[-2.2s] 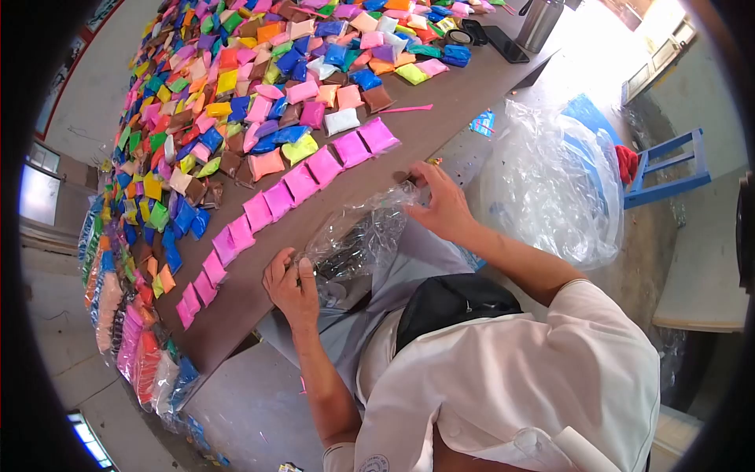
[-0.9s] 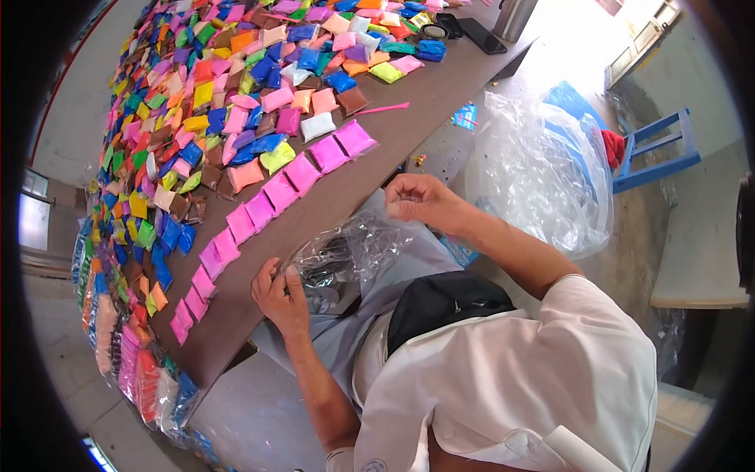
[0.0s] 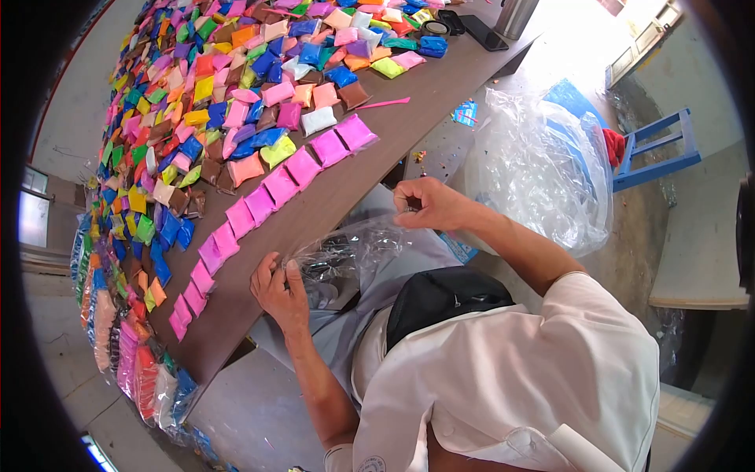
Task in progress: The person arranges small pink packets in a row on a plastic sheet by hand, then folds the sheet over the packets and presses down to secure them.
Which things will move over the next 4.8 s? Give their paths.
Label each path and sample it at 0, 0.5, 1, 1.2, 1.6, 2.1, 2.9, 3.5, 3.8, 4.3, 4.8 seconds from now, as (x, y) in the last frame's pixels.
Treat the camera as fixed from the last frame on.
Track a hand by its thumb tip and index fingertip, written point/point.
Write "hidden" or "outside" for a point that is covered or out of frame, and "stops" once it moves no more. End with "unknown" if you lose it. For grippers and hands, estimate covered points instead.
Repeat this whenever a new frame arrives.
clear plastic sheet: (348, 253) (361, 249) (351, 237) (346, 242) (337, 256) (340, 237) (340, 245) (334, 240) (342, 245) (347, 231) (345, 229)
right hand: (399, 223)/(408, 213) (413, 207)/(427, 206) (455, 187)/(459, 166) (411, 213)/(403, 187) (393, 216)/(403, 211) (384, 209)/(401, 220) (379, 199)/(387, 215) (393, 216)/(373, 189) (385, 197)/(384, 197) (414, 170)/(406, 174) (423, 183)/(420, 175)

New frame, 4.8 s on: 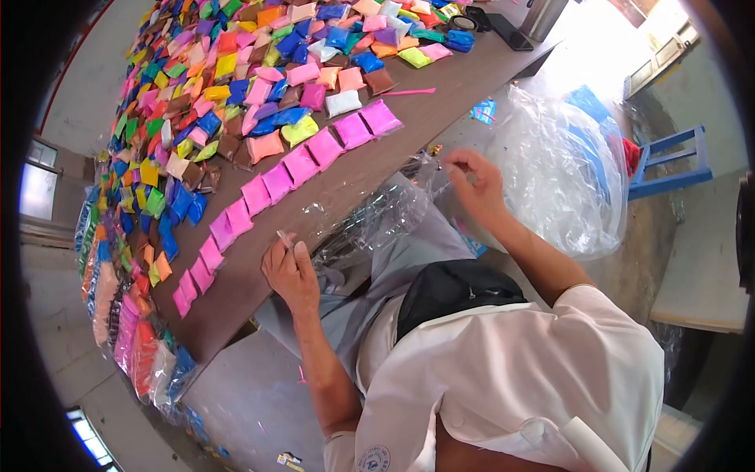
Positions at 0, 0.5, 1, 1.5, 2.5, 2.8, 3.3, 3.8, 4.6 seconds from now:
left hand: (302, 244)/(298, 242) (299, 244)/(296, 241) (302, 244)/(296, 240) (300, 243)/(295, 241) (302, 243)/(299, 245) (312, 246)/(302, 257) (304, 244)/(301, 251) stops
right hand: (446, 171)/(444, 163) (398, 252)/(389, 237) (389, 260)/(384, 249) (356, 277)/(342, 269) (379, 258)/(361, 253) (367, 259)/(350, 250) (348, 280)/(331, 263) (398, 247)/(386, 224) (394, 125)/(372, 108)

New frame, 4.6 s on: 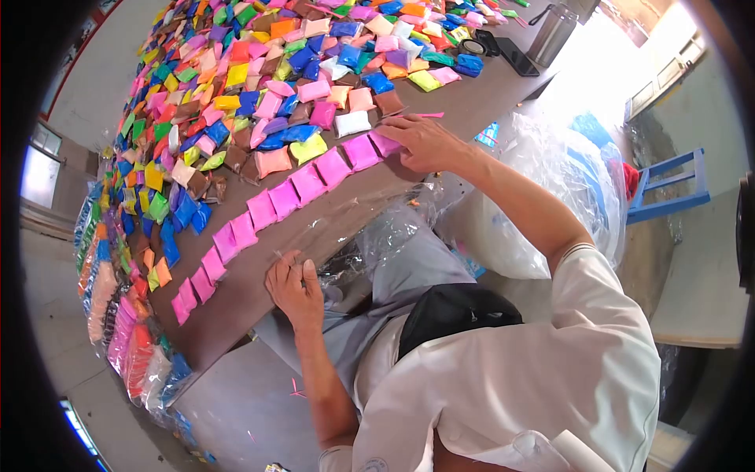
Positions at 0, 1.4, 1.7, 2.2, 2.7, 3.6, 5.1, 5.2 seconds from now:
clear plastic sheet: (357, 230) (361, 234) (361, 234) (360, 233) (338, 210) (312, 191) (328, 199) (329, 199)
pink packet: (385, 142) (377, 132) (368, 139) (400, 143) (349, 242) (296, 207) (307, 247) (308, 248)
pink packet: (360, 152) (378, 151) (369, 153) (391, 157) (339, 251) (289, 217) (293, 254) (295, 256)
right hand: (403, 149)/(382, 131) (378, 151)/(376, 137) (370, 154)/(370, 133) (393, 169)/(394, 135) (347, 261)/(345, 228) (294, 232)/(309, 204) (316, 266)/(303, 239) (314, 269)/(307, 244)

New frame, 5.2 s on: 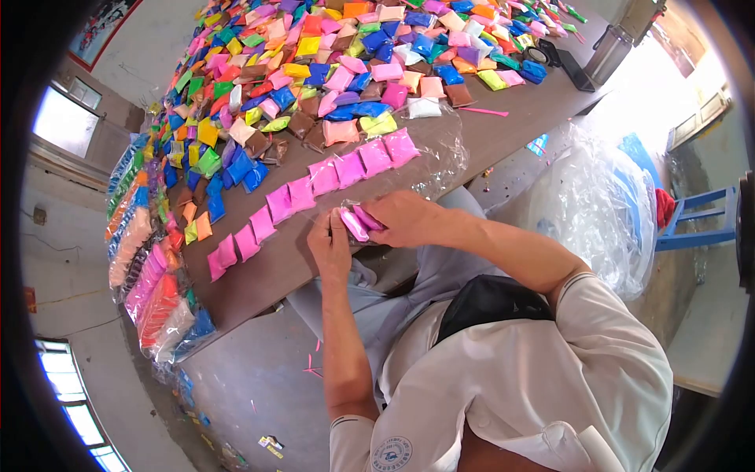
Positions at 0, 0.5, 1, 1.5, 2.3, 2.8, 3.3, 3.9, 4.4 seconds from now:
clear plastic sheet: (396, 175) (399, 174) (401, 174) (399, 172) (403, 180) (406, 174) (403, 187) (388, 190) (395, 185)
pink packet: (400, 147) (400, 147) (400, 147) (400, 147) (400, 147) (400, 147) (399, 151) (376, 150) (388, 120)
pink packet: (375, 158) (375, 158) (375, 158) (375, 158) (375, 158) (375, 158) (375, 158) (370, 160) (382, 129)
left hand: (335, 212)/(343, 215) (333, 209)/(345, 215) (340, 214)/(344, 211) (345, 213)/(345, 212) stops
right hand: (372, 239)/(369, 214) (370, 242)/(355, 211) (370, 239)/(360, 211) (372, 236)/(373, 219) (404, 103)/(397, 104) (413, 100)/(407, 113) (417, 165)/(387, 139) (387, 169)/(354, 141) (394, 139)/(366, 114)

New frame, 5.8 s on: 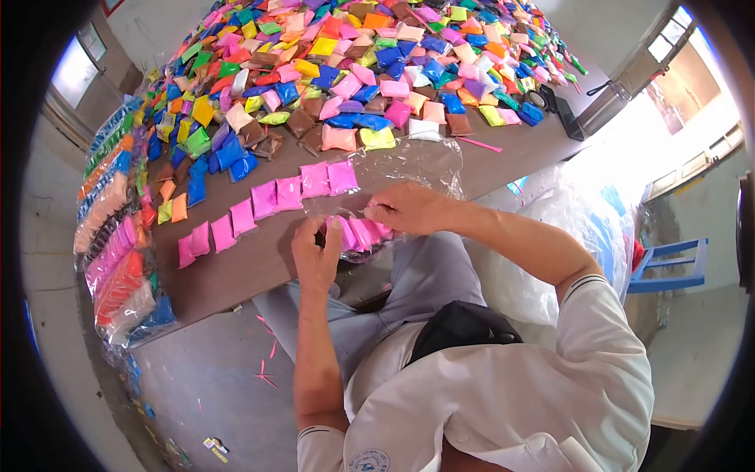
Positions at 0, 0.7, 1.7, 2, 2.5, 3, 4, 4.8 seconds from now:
clear plastic sheet: (393, 191) (385, 205) (384, 195) (381, 197) (384, 198) (390, 196) (380, 194) (361, 190)
pink packet: (348, 232) (346, 233) (346, 236) (346, 236) (347, 236) (347, 235) (346, 234) (333, 222)
pink packet: (337, 234) (338, 236) (335, 235) (335, 237) (336, 235) (337, 235) (335, 233) (323, 227)
pink packet: (380, 227) (376, 226) (376, 227) (376, 227) (376, 227) (378, 229) (376, 228) (357, 207)
pink packet: (363, 234) (360, 233) (356, 232) (355, 232) (357, 232) (359, 231) (357, 231) (344, 213)
pink packet: (341, 177) (341, 177) (324, 163) (308, 179) (317, 168) (335, 139) (404, 185) (374, 188)
pink packet: (315, 179) (315, 179) (315, 179) (307, 191) (318, 176) (319, 168) (393, 198) (366, 196)
left hand: (335, 223)/(331, 221) (334, 226)/(330, 222) (337, 228)/(327, 225) (337, 228)/(328, 225) (337, 228)/(330, 226) (335, 227)/(330, 222) (333, 227)/(330, 222) (309, 208)/(313, 219)
right hand: (366, 212)/(380, 219) (364, 140)/(367, 145) (340, 177)/(323, 154) (323, 192)/(310, 168) (330, 175)/(316, 158) (345, 158)/(338, 136) (392, 199)/(396, 192) (354, 195)/(388, 196)

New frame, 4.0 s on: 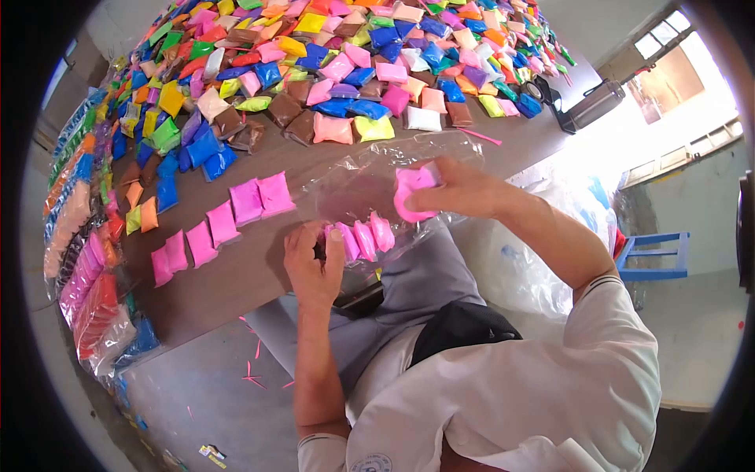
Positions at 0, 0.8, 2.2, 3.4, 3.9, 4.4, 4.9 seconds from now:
clear plastic sheet: (387, 195) (362, 189) (347, 197) (330, 201) (346, 190) (349, 190) (357, 192)
pink packet: (349, 242) (332, 227) stops
pink packet: (336, 241) (321, 233) (328, 236) stops
pink packet: (381, 232) (357, 208) stops
pink packet: (365, 240) (345, 218) stops
pink packet: (418, 186) (380, 186) (384, 197) stops
pink packet: (410, 204) (373, 199) stops
pink packet: (275, 195) (275, 195) (275, 195) (231, 166) (417, 169) (414, 178) (411, 177)
pink packet: (247, 202) (247, 202) (247, 202) (227, 178) (401, 165) (403, 185) (400, 185)
left hand: (334, 234)/(329, 228) (304, 213)/(308, 225) (312, 218)/(312, 228) stops
right hand: (408, 205)/(406, 194) (359, 198)/(391, 195) (245, 185)/(249, 159) (253, 194)/(258, 171) (400, 177)/(416, 178) (394, 168)/(432, 174) (380, 135)/(386, 141)

